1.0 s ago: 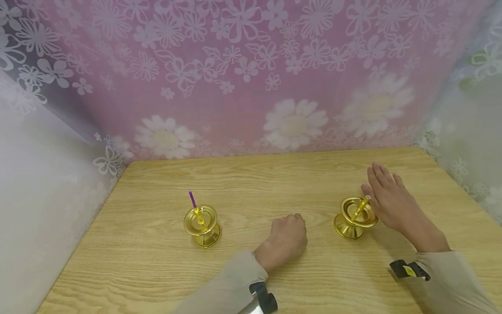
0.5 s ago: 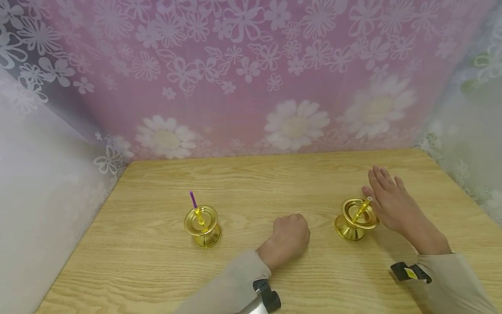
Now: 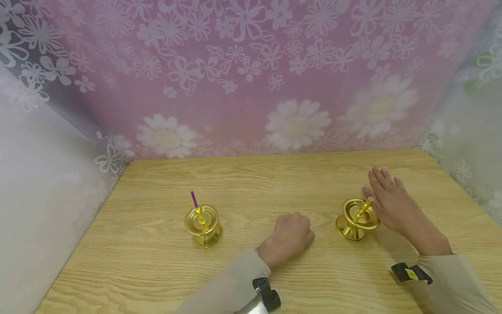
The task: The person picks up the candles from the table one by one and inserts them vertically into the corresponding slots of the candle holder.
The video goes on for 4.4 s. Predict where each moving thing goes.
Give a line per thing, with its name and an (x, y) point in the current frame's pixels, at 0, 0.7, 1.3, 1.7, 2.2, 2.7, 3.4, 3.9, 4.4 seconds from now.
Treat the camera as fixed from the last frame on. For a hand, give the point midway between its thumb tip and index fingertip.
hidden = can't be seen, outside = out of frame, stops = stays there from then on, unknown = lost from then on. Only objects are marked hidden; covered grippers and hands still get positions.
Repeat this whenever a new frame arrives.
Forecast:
small light green candle: hidden hidden (317, 206) (319, 207) (323, 203) (332, 200) (350, 195) (363, 191) (376, 183)
left hand: (308, 234) (311, 226) (320, 211) (321, 210) (326, 205) (335, 202) (354, 197) (367, 191) (379, 183)

